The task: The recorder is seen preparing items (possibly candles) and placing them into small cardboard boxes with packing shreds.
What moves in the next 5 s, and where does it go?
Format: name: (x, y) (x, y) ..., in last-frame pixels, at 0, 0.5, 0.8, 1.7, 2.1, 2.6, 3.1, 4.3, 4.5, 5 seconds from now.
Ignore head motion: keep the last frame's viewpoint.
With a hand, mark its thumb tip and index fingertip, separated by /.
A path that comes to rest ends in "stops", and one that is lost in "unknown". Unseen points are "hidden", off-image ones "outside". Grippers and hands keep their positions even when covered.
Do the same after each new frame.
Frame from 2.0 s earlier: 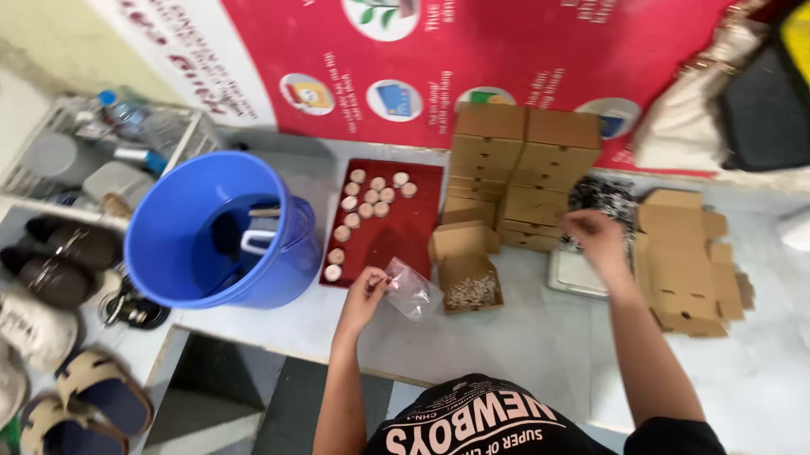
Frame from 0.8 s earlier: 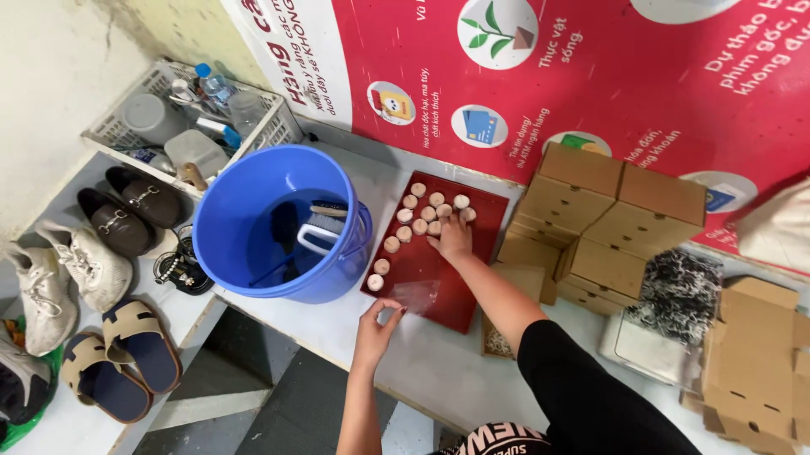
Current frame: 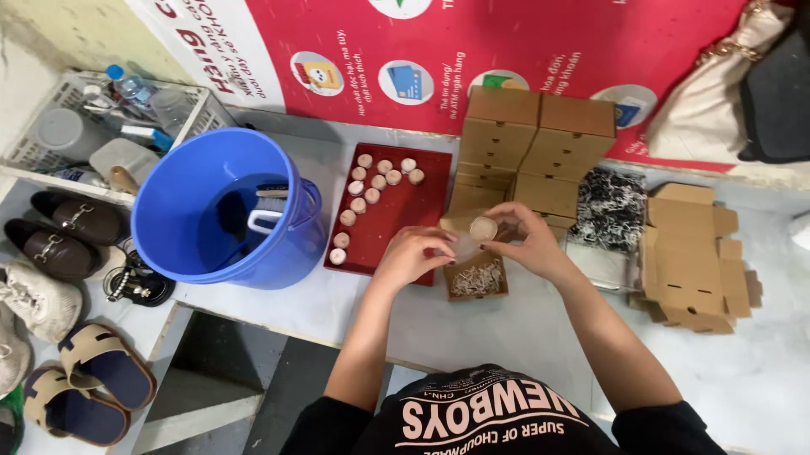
small cardboard box with pale shreds: (476, 270) (476, 270) (476, 270) (476, 270) (476, 270) (469, 269) (468, 275) (477, 254) stops
clear plastic bag: (461, 248) (481, 262) (482, 270) (488, 256) (480, 254) (470, 276) (468, 283) (473, 260) (474, 257) (473, 270)
round tealight candle: (482, 229) (490, 251) (490, 255) (492, 269) (487, 259) (477, 281) (476, 288) (481, 264) (481, 260) hidden
left hand: (452, 262)/(451, 255) (476, 274)/(480, 265) (479, 269)/(477, 260) (475, 251)/(469, 240) (456, 256)/(451, 255) (451, 284)/(434, 271) (466, 315)/(435, 264) (468, 283)/(423, 223) stops
right hand: (487, 245)/(488, 212) (500, 257)/(484, 243) (500, 254)/(493, 245) (506, 238)/(493, 218) (512, 255)/(507, 253) (494, 280)/(512, 258) (498, 283)/(501, 259) (532, 246)/(516, 212) (532, 243)/(512, 222) (513, 260)/(513, 223)

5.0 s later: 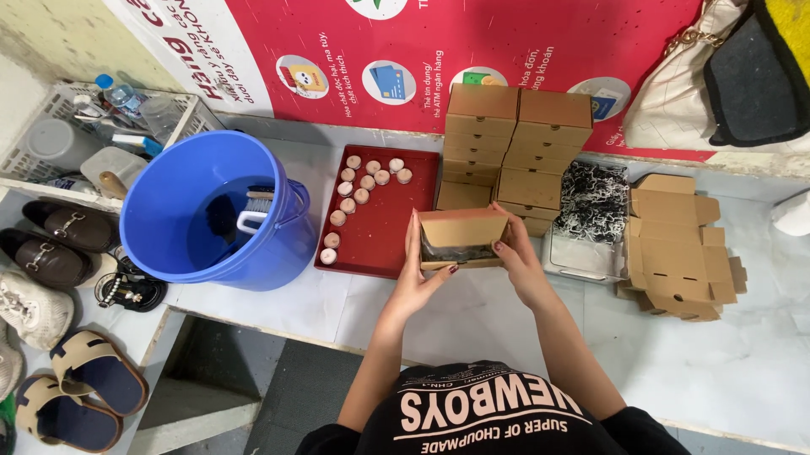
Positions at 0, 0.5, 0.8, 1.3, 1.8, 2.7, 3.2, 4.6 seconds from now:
small cardboard box with pale shreds: (462, 238) (449, 236) (453, 214) (458, 191) (467, 188) stops
foldable brown cardboard box: (672, 244) (672, 244) (672, 244) (672, 244) (672, 244) (672, 244) (679, 232) (549, 228)
left hand: (455, 268)/(412, 213) (426, 249)/(411, 222) (428, 222)/(422, 208) (439, 200)/(427, 184) (535, 262)/(544, 248) (607, 277)/(612, 263) (613, 276)/(624, 251) (488, 251)/(495, 245)
right hand: (496, 242)/(496, 207) (479, 250)/(496, 222) (468, 225)/(460, 224) (468, 236)/(466, 233) (625, 261)/(634, 255) (618, 248)/(628, 240) (618, 267)/(627, 242) (590, 269)/(599, 252)

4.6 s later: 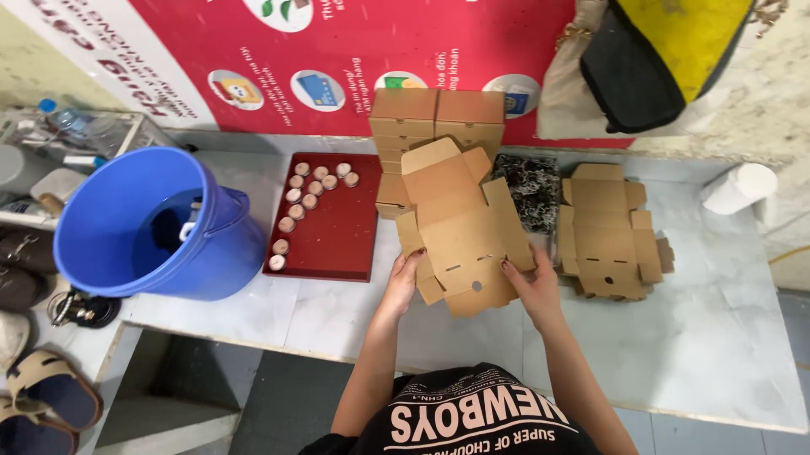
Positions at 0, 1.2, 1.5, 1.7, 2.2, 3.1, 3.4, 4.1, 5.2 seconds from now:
foldable brown cardboard box: (461, 227) (461, 246) (461, 240) (454, 234) (441, 235) (432, 262) (416, 257) (410, 251) (409, 248)
tuft of dark paper shreds: hidden hidden hidden hidden hidden hidden hidden (539, 204) (574, 202)
left hand: (420, 252)/(429, 246) (428, 282)/(422, 224) (437, 296)/(419, 221) (431, 258)/(415, 221) (419, 278)/(403, 231) (398, 256)/(406, 258) (385, 251)/(393, 256) (407, 258)/(379, 245) (546, 230)/(545, 197)
right hand: (508, 264)/(519, 246) (481, 266)/(489, 218) (484, 260)/(491, 217) (507, 235)/(483, 210) (469, 267)/(480, 216) (452, 239)/(441, 241) (462, 247)/(463, 233) (532, 208)/(541, 202) (593, 183)/(589, 186)

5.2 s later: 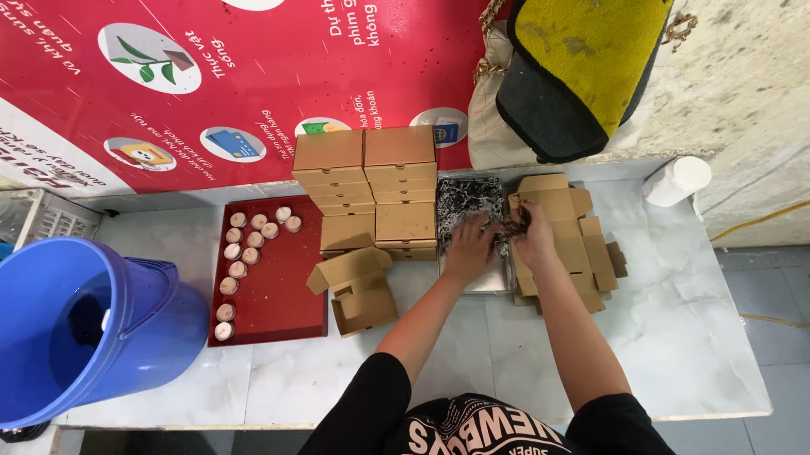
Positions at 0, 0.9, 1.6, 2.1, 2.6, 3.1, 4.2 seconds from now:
tuft of dark paper shreds: (513, 224) (363, 278) (367, 309) (355, 310) stops
left hand: (493, 250)/(486, 219) (340, 296)/(344, 285) (358, 313)/(353, 295) (396, 290)/(391, 273) (482, 275)/(469, 253) (480, 255)/(468, 240) (483, 253)/(474, 236)
right hand: (528, 201)/(525, 204) (361, 287)/(367, 282) (385, 287)/(377, 279) (467, 258)/(459, 247) (460, 231)/(461, 223) (484, 242)/(477, 242) (483, 206)/(483, 202)

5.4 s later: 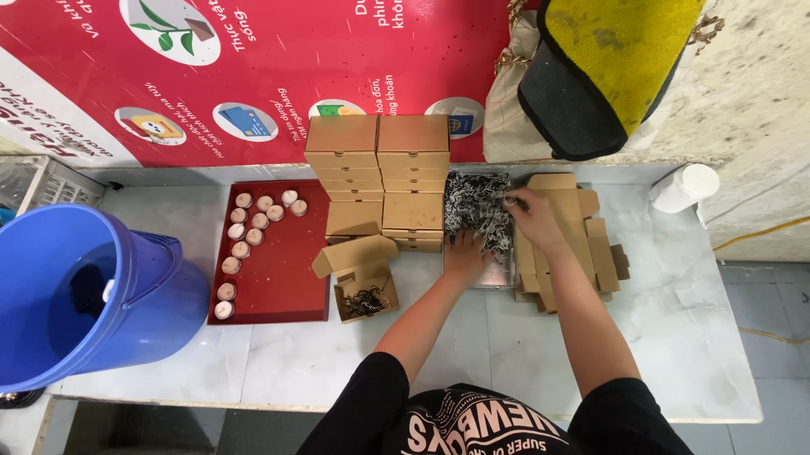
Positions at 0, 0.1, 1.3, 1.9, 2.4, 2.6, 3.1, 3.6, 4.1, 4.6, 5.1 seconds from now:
tuft of black and white paper shreds: (510, 202) (519, 196) (379, 282) (362, 297) (369, 294) (362, 293) stops
left hand: (490, 252)/(478, 235) (490, 251)/(478, 233) (369, 280)/(376, 269) (348, 309)/(341, 290) (383, 313)/(370, 298) (378, 309)/(374, 301) (391, 309)/(364, 289) (383, 307)/(344, 288) (385, 305)/(344, 287) (385, 307)/(343, 288) (371, 306)/(342, 285)
right hand: (506, 203)/(506, 194) (515, 195)/(512, 190) (381, 285)/(379, 279) (380, 289)/(369, 277) (398, 284)/(386, 284) (455, 241)/(455, 234) (475, 227)/(475, 199) (468, 245)/(468, 237) (470, 265)/(467, 234) (485, 236)/(484, 231) (471, 244)/(471, 242)

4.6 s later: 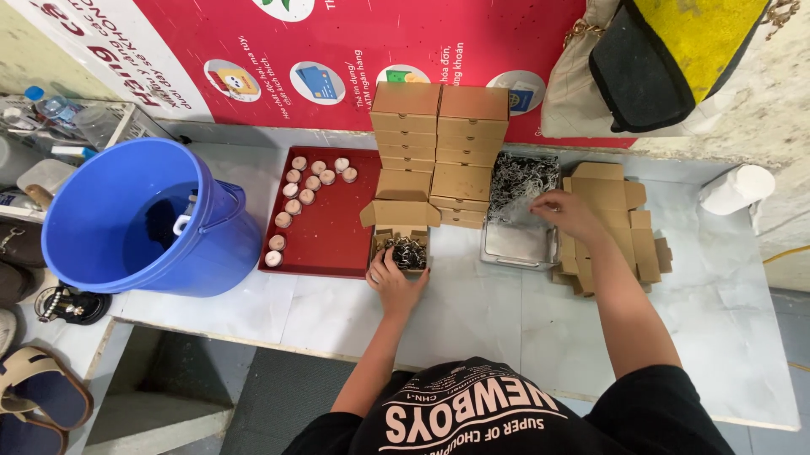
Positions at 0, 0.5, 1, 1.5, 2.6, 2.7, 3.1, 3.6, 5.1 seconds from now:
clear plastic bag: (521, 210) (516, 204) (416, 232) (383, 253) (367, 268) (363, 267) (318, 261) (269, 269) (369, 248)
round tealight candle: (276, 243) (276, 243) (276, 243) (276, 243) (276, 243) (276, 243) (276, 243) (267, 247) (396, 231)
left hand: (427, 271)/(389, 248) (418, 263)/(393, 239) (403, 248)/(392, 234) (371, 252)/(363, 244) (345, 250)/(344, 249) (340, 252)/(339, 251) (294, 264)/(297, 264) (242, 286)/(249, 284) (347, 260)/(345, 255)
right hand: (534, 213)/(532, 208) (522, 215)/(522, 212) (435, 251)/(437, 248) (396, 260)/(398, 251) (386, 277)/(391, 281) (383, 276)/(386, 281) (355, 263)/(348, 269) (283, 259)/(276, 237) (417, 245)/(418, 221)

